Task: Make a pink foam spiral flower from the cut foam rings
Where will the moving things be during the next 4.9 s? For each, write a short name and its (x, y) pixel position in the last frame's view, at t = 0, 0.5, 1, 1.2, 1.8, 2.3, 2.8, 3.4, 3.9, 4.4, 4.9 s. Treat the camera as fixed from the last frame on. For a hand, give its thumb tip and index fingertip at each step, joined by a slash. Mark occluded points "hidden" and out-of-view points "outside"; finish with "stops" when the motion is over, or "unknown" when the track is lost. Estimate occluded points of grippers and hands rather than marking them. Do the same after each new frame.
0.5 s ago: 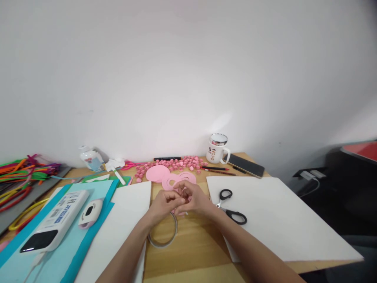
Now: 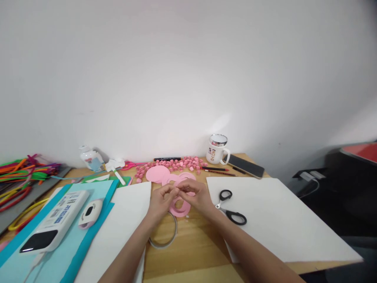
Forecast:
pink foam spiral strip: (180, 203) (181, 200) (180, 200) (179, 199) (179, 198) stops
right hand: (179, 193)/(177, 189) (182, 189)/(178, 188) (182, 188)/(182, 185) (181, 190)/(182, 187) (183, 187)/(181, 184) (182, 188)/(184, 187) (183, 186)/(182, 182) (184, 186)/(184, 184) (186, 184)/(185, 181) (186, 184)/(184, 181) (186, 184)/(187, 183)

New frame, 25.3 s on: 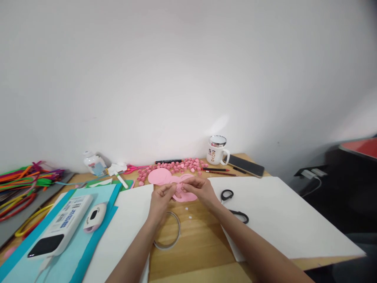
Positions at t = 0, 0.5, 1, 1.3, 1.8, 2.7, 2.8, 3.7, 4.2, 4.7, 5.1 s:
left hand: (178, 187)/(179, 193) (178, 187)/(180, 190) (182, 191)/(182, 190) (183, 192)/(182, 190) (183, 191)/(182, 188) (184, 192)/(183, 189) (184, 192)/(184, 189) (180, 189)/(180, 189) stops
right hand: (184, 187)/(183, 184) (185, 186)/(182, 182) (184, 189)/(185, 186) (184, 189)/(186, 187) (186, 185)/(182, 182) (183, 190)/(184, 187) (183, 191)/(185, 187) (180, 197)/(182, 191) (184, 189)/(185, 185) (182, 191)/(183, 188) (182, 191)/(181, 189)

